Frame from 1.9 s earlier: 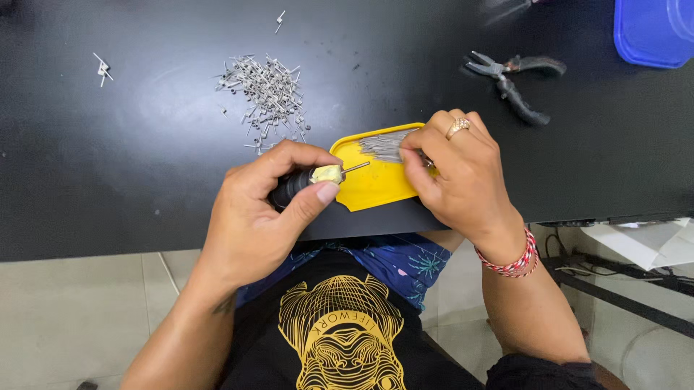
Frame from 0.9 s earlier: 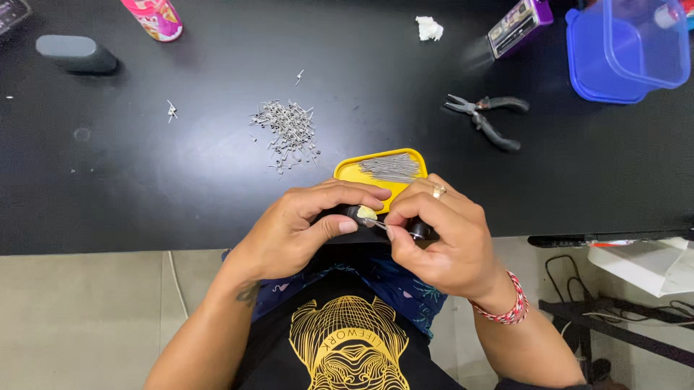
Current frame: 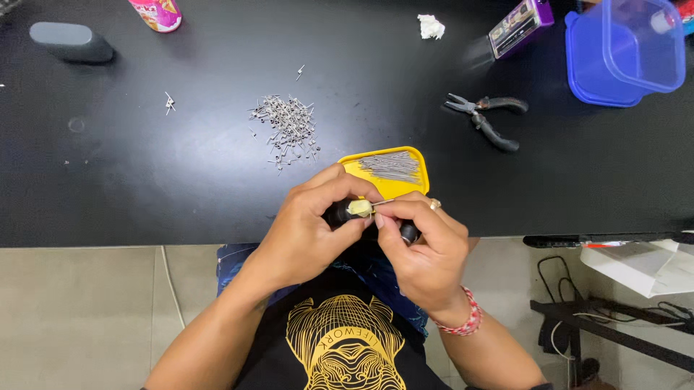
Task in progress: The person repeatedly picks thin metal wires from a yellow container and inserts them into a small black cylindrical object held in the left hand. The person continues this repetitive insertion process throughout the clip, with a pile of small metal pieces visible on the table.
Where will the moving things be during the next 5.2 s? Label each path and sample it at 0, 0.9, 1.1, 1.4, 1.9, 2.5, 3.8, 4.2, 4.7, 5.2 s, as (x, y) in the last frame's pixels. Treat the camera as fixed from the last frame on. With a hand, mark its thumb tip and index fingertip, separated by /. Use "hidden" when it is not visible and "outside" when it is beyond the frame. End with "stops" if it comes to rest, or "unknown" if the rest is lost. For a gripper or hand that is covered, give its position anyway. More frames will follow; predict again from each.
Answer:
black tool with yellow tip and metal pin: (348, 210) (357, 214) (359, 211) (365, 208) (363, 201) (358, 196) (330, 188) (356, 221) (347, 215) (348, 207)
black cylindrical winding tool: (409, 231) (396, 210) (396, 202) (392, 205) (391, 200) (394, 194) (428, 189) (424, 237) (414, 233) (404, 200)
thin metal wire: (374, 214) (375, 226) (376, 210) (372, 220) (371, 200) (372, 195) hidden hidden hidden hidden
thin metal wire: hidden hidden hidden hidden hidden hidden (389, 179) (380, 232) (377, 219) (366, 212)
left hand: (366, 217)/(376, 198) (357, 222)/(369, 206) (354, 223)/(364, 204) (354, 209)/(378, 198) (354, 203)/(372, 200) (348, 204)/(365, 190) (347, 203)/(343, 176) (358, 227)/(384, 212) (366, 229)/(371, 201) (354, 216)/(364, 203)
right hand: (380, 213)/(377, 213) (393, 220)/(398, 199) (395, 216)/(395, 197) (396, 202)/(408, 222) (391, 201)/(391, 202) (384, 200)/(385, 187) (405, 177)/(406, 180) (392, 232)/(394, 235) (382, 224)/(378, 222) (401, 211)/(404, 195)

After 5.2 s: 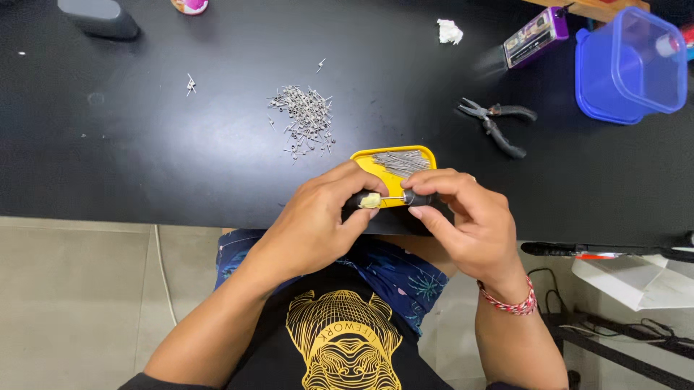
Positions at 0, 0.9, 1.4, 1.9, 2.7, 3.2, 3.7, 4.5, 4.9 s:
black tool with yellow tip and metal pin: (363, 200) (381, 205) (382, 196) (381, 192) (286, 154) (367, 196) (374, 206) (365, 198) (365, 201)
black cylindrical winding tool: (419, 197) (407, 205) (402, 196) (407, 191) (429, 173) (442, 209) (436, 228) (421, 192) (419, 201)
thin metal wire: (381, 206) (386, 218) (389, 195) (389, 191) hidden hidden hidden hidden hidden
thin metal wire: hidden hidden hidden hidden hidden (403, 208) (397, 215) (383, 204) (385, 208)
left hand: (368, 209)/(380, 197) (371, 202)/(394, 192) (373, 195)/(394, 193) (373, 195)/(392, 189) (304, 161)/(278, 152) (370, 209)/(386, 184) (378, 221)/(396, 202) (371, 208)/(382, 193) (373, 209)/(383, 198)
right hand: (414, 208)/(419, 192) (422, 188)/(414, 223) (413, 187)/(411, 206) (400, 197)/(402, 182) (417, 166)/(418, 163) (418, 195)/(421, 201) (403, 219)/(402, 219) (417, 202)/(408, 204) (407, 212)/(411, 208)

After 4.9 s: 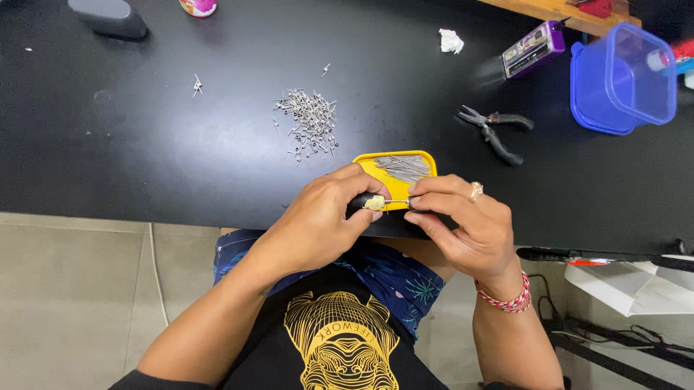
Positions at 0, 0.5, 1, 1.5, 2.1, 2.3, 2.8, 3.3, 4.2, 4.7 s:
black tool with yellow tip and metal pin: (367, 202) (370, 210) (372, 209) (376, 201) (374, 193) (383, 195) (364, 183) (286, 152) (364, 191) (375, 203)
black cylindrical winding tool: (421, 203) (410, 210) (407, 209) (404, 201) (407, 193) (402, 195) (441, 177) (432, 177) (447, 208) (437, 226)
thin metal wire: (386, 209) (390, 217) (389, 220) (386, 200) (388, 193) (389, 194) (395, 177) hidden hidden hidden
left hand: (375, 209)/(385, 199) (377, 217)/(385, 206) (372, 219)/(378, 207) (369, 202)/(384, 200) (368, 199)/(388, 186) (371, 195)/(394, 190) (371, 194)/(378, 170) (305, 160)/(278, 155) (369, 203)/(385, 178) (376, 215)/(401, 199)
right hand: (409, 213)/(412, 209) (402, 217)/(398, 212) (406, 220)/(409, 199) (397, 206)/(403, 190) (399, 196)/(401, 192) (408, 186)/(404, 201) (432, 188)/(435, 165) (418, 171)/(418, 169) (419, 195)/(422, 201) (408, 215)/(404, 217)

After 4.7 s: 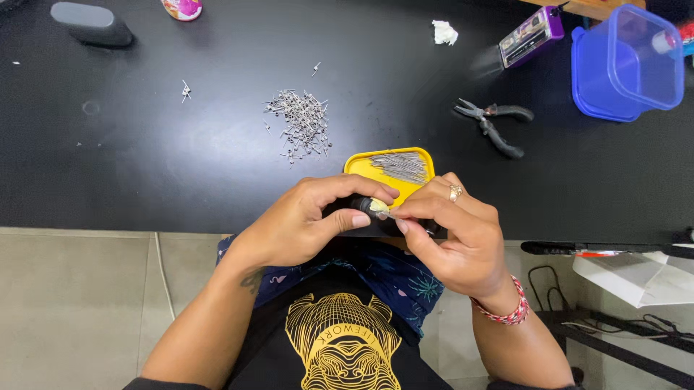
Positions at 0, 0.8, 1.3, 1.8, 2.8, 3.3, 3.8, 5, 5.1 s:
black tool with yellow tip and metal pin: (367, 205) (358, 200) (365, 204) (371, 203) (375, 198) (365, 191) (262, 157) (372, 204) (371, 204)
black cylindrical winding tool: (430, 226) (413, 195) (404, 201) (403, 198) (399, 196) (412, 187) (430, 165) (434, 227) (434, 229)
thin metal wire: (389, 214) (376, 205) (385, 212) (384, 202) (384, 195) (390, 188) hidden hidden hidden
left hand: (367, 217)/(393, 200) (364, 207)/(375, 195) (372, 213)/(380, 200) (366, 215)/(377, 193) (370, 197)/(388, 186) (370, 200)/(372, 178) (282, 167)/(254, 162) (373, 212)/(399, 197) (373, 211)/(399, 196)
right hand: (401, 216)/(396, 218) (411, 204)/(407, 191) (399, 208)/(392, 211) (407, 200)/(398, 195) (403, 187)/(403, 200) (408, 193)/(408, 179) (415, 162)/(414, 154) (412, 212)/(412, 217) (408, 212)/(405, 218)

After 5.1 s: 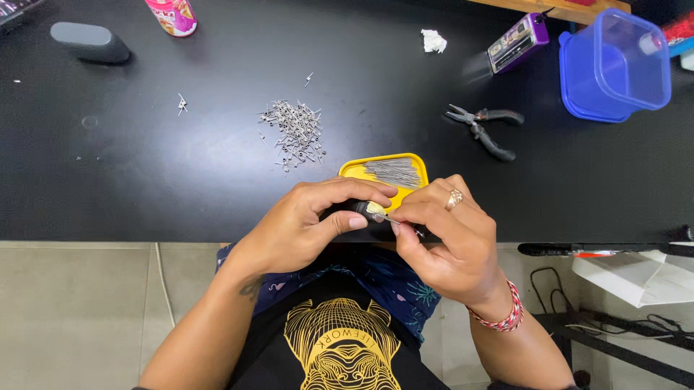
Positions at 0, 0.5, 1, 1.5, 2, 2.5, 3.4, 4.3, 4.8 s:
black tool with yellow tip and metal pin: (362, 208) (360, 206) (344, 197) (355, 204) (361, 203) (363, 195) (366, 192) (280, 168) (357, 207)
black cylindrical winding tool: (423, 231) (421, 229) (401, 199) (400, 197) (395, 199) (391, 192) (395, 189) (419, 182) (428, 226)
thin metal wire: (388, 219) (387, 215) (364, 197) (372, 207) (377, 202) (373, 193) (377, 190) hidden hidden
left hand: (364, 216)/(389, 200) (366, 219)/(380, 202) (351, 205)/(368, 190) (359, 212)/(368, 196) (359, 216)/(366, 199) (355, 202)/(370, 188) (357, 200)/(373, 188) (300, 175)/(283, 167) (360, 218)/(378, 195)
right hand: (398, 215)/(395, 221) (393, 215)/(391, 219) (392, 210)/(393, 200) (401, 202)/(389, 210) (395, 212)/(392, 192) (387, 200)/(389, 182) (387, 197)/(391, 180) (405, 175)/(405, 173) (400, 211)/(406, 217)

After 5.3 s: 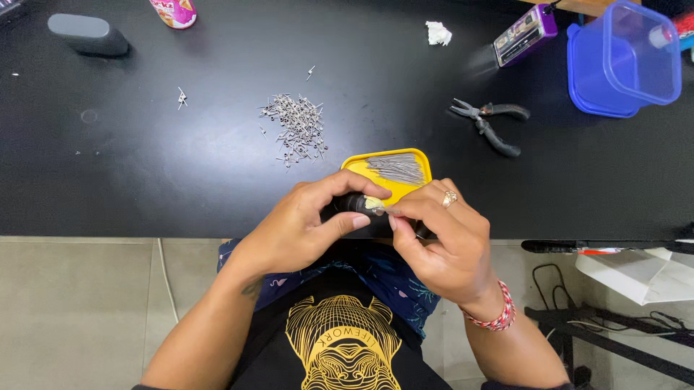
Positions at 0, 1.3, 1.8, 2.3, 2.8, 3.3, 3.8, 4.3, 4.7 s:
black tool with yellow tip and metal pin: (359, 203) (367, 204) (367, 194) (366, 193) (369, 193) (280, 167) (315, 178) (342, 182) (364, 209)
black cylindrical winding tool: (422, 227) (398, 201) (397, 192) (398, 192) (408, 191) (433, 176) (431, 175) (438, 184) (425, 229)
thin metal wire: (385, 211) (383, 213) (377, 193) (378, 192) (387, 193) hidden hidden hidden hidden
thin metal wire: hidden hidden hidden hidden hidden hidden hidden (394, 178) (385, 219)
left hand: (365, 218)/(381, 195) (365, 215)/(372, 197) (364, 199)/(376, 190) (368, 196)/(385, 183) (369, 201)/(375, 181) (303, 173)/(281, 166) (336, 194)/(330, 160) (353, 195)/(363, 172) (365, 214)/(391, 201)
right hand: (395, 212)/(392, 216) (398, 213)/(395, 189) (394, 201)/(397, 184) (397, 194)/(403, 196) (404, 191)/(401, 188) (417, 169)/(414, 169) (415, 172)/(416, 173) (414, 173)/(415, 179) (397, 216)/(397, 220)

